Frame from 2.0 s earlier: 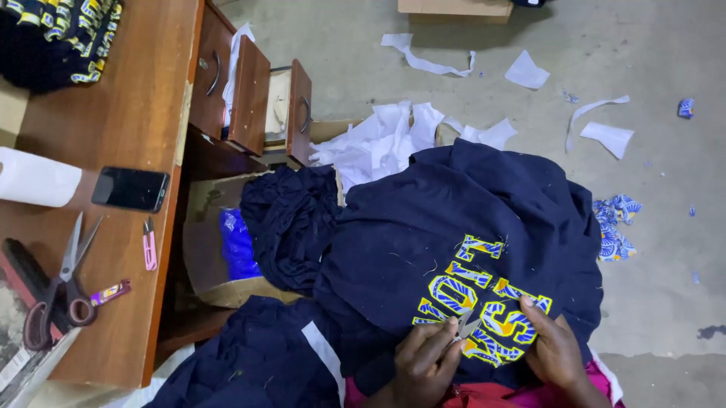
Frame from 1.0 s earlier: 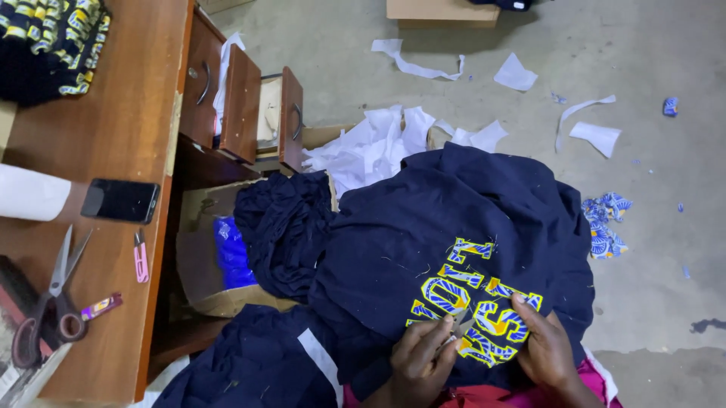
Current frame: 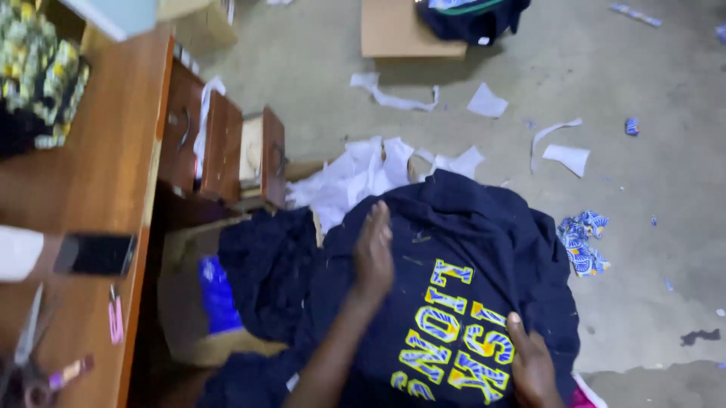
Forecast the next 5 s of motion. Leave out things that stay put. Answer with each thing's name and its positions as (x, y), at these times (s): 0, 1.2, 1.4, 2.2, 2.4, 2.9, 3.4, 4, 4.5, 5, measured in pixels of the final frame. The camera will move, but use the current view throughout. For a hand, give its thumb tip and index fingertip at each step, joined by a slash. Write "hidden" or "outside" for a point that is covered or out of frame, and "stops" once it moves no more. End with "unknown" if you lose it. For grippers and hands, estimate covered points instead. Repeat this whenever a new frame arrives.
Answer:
small metal thread snips: hidden hidden hidden (419, 295) (445, 292) (457, 301) (467, 300) (455, 380) (471, 383) (487, 339)
navy ISK LIONS shirt: (442, 283) (437, 289) (441, 290) (455, 295) (454, 292) (456, 287) stops
left hand: (384, 233)/(385, 208) (441, 277)/(453, 259) (414, 281)/(419, 255) (436, 303)/(438, 290) (445, 303)/(444, 277) (456, 313)/(455, 288) (460, 309)/(464, 292) outside/(462, 381) (487, 401)/(491, 380) (487, 334)/(492, 331)
right hand: (515, 318)/(500, 353) (525, 301)/(505, 315) (525, 313)/(527, 308) (489, 293)/(481, 280) (483, 303)/(477, 294) (488, 295)/(475, 275) (489, 291)/(489, 287) (568, 336)/(554, 343) (521, 329)/(510, 320) (516, 339)/(508, 335)

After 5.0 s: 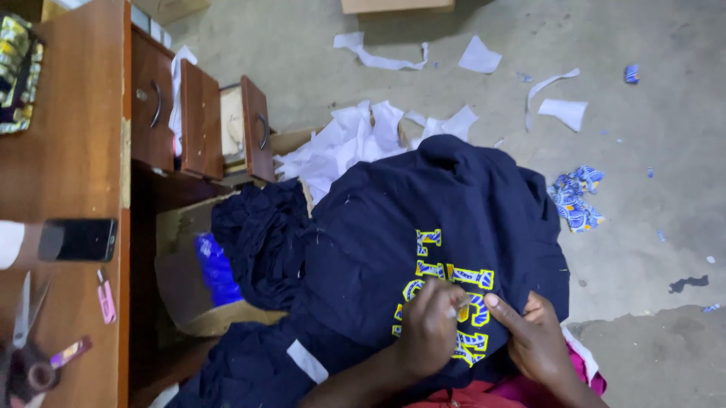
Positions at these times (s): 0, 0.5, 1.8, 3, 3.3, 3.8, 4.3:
small metal thread snips: (459, 305) (456, 312) (443, 313) (454, 334) (454, 336) (418, 286) (382, 306)
left hand: (459, 300)/(464, 296) (452, 308)/(457, 302) (448, 323)/(450, 293) (451, 343)/(457, 317) (453, 343)/(461, 321) (429, 295)/(425, 269) (395, 300)/(389, 275)
right hand: (491, 301)/(483, 298) (486, 305)/(495, 325) (496, 305)/(486, 302) (500, 296)/(497, 313) (496, 290)/(503, 313) (457, 357)/(448, 321) (492, 310)/(468, 294)

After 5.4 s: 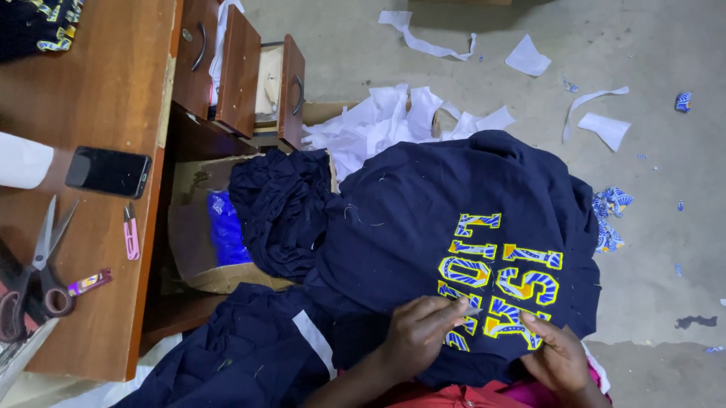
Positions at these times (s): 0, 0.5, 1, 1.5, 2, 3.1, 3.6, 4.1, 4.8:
small metal thread snips: (466, 308) (459, 335) (469, 334) (453, 315) (464, 311) hidden (445, 363) (447, 299) (469, 299)
left hand: (459, 317)/(466, 300) (455, 345)/(460, 321) (462, 343)/(469, 323) (453, 328)/(455, 304) (454, 321)/(461, 306) (413, 275)/(421, 267) (449, 376)/(450, 384) (446, 311)/(449, 271) (456, 315)/(468, 291)
right hand: (526, 320)/(510, 300) (518, 322)/(504, 301) (520, 322)/(507, 306) (518, 324)/(504, 308) (521, 325)/(508, 295) (502, 332)/(497, 287) (519, 325)/(511, 308) (513, 334)/(506, 318) (518, 343)/(509, 327)

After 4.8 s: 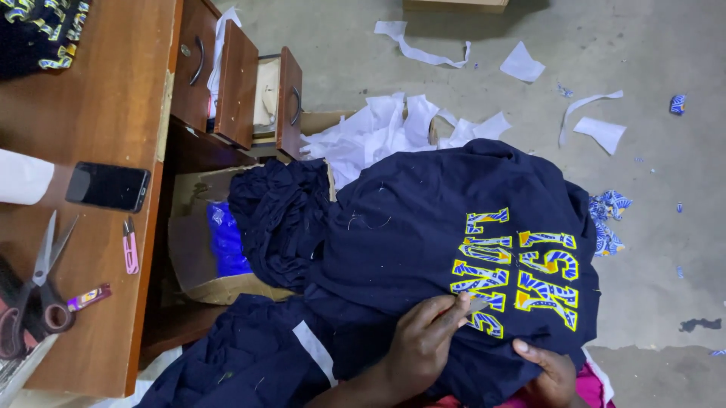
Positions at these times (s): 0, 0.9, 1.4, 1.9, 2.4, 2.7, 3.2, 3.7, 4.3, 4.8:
small metal thread snips: (472, 305) (461, 314) (448, 312) (459, 313) (500, 377) (462, 380) (403, 187) (428, 194) (508, 334) (398, 322)
navy ISK LIONS shirt: (461, 249) (465, 251) (463, 250) (464, 252) (465, 244) (462, 248) (464, 251) (465, 254) (463, 250) (511, 223)
left hand: (459, 322)/(470, 296) (443, 327)/(456, 308) (442, 326)/(448, 301) (441, 321)/(455, 303) (482, 380)/(502, 365) (447, 389)/(473, 376) (412, 182)/(412, 167) (442, 198)/(450, 176) (486, 333)/(528, 322) (339, 204)/(337, 194)
right hand: (522, 349)/(512, 333) (536, 330)/(521, 307) (542, 330)/(529, 312) (544, 325)/(530, 298) (535, 306)/(498, 297) (524, 315)/(496, 299) unknown

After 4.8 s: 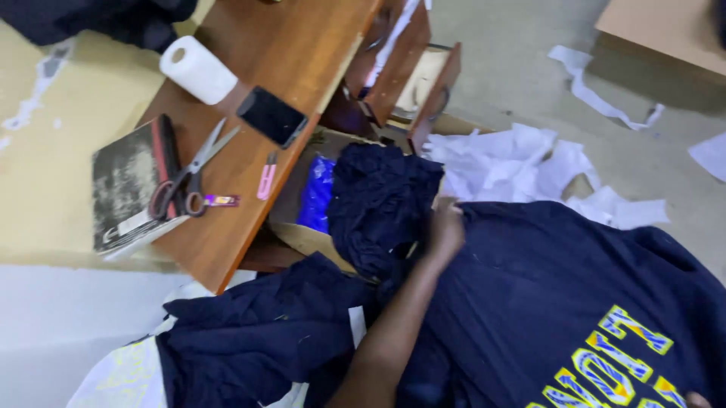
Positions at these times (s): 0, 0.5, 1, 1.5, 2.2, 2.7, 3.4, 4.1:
small metal thread snips: (493, 356) (382, 280) (272, 205) (356, 224) (498, 255) outside (456, 254) (407, 376)
navy ISK LIONS shirt: (383, 206) (378, 200) (355, 187) (501, 297) (513, 254) (498, 305) (520, 330) (527, 344)
left hand: (454, 211)/(456, 200) (348, 203)/(352, 193) (301, 180)/(299, 177) outside (501, 257)/(503, 247) outside/(554, 407) (489, 257)/(483, 260) (446, 328)/(444, 328)
right hand: (647, 359)/(658, 359) (625, 354)/(634, 348) (569, 347)/(559, 346) (579, 271)/(572, 282) (518, 282)/(516, 260) (635, 317)/(581, 306) outside outside/(604, 372)

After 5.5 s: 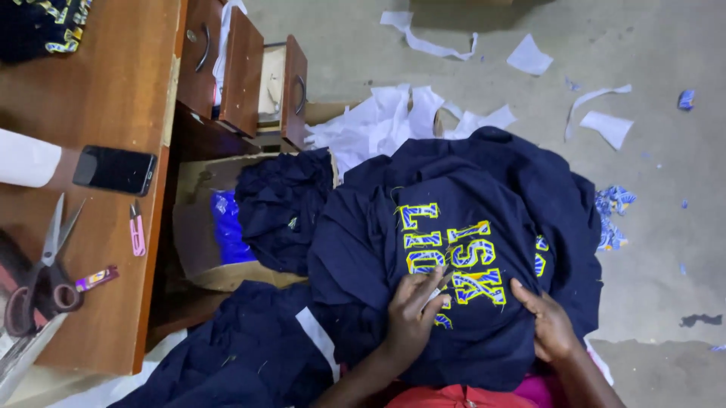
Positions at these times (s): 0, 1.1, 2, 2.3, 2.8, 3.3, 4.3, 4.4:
small metal thread snips: (433, 294) (461, 297) (460, 292) (447, 300) (488, 296) (491, 291) (473, 290) (473, 285)
navy ISK LIONS shirt: (437, 261) (438, 259) (436, 256) (433, 255) (433, 256) (433, 255) (425, 257) (422, 258)
left hand: (450, 303)/(446, 270) (457, 304)/(464, 290) (453, 304)/(458, 284) (454, 308)/(460, 287) (480, 308)/(484, 285) (478, 305)/(488, 286) (470, 301)/(473, 278) (467, 298)/(475, 278)
right hand: (517, 285)/(500, 280) (520, 292)/(506, 277) (519, 291)/(508, 279) (515, 290)/(503, 278) (511, 286)/(497, 283) (509, 288)/(496, 286) (500, 305)/(500, 287) (498, 306)/(498, 287)

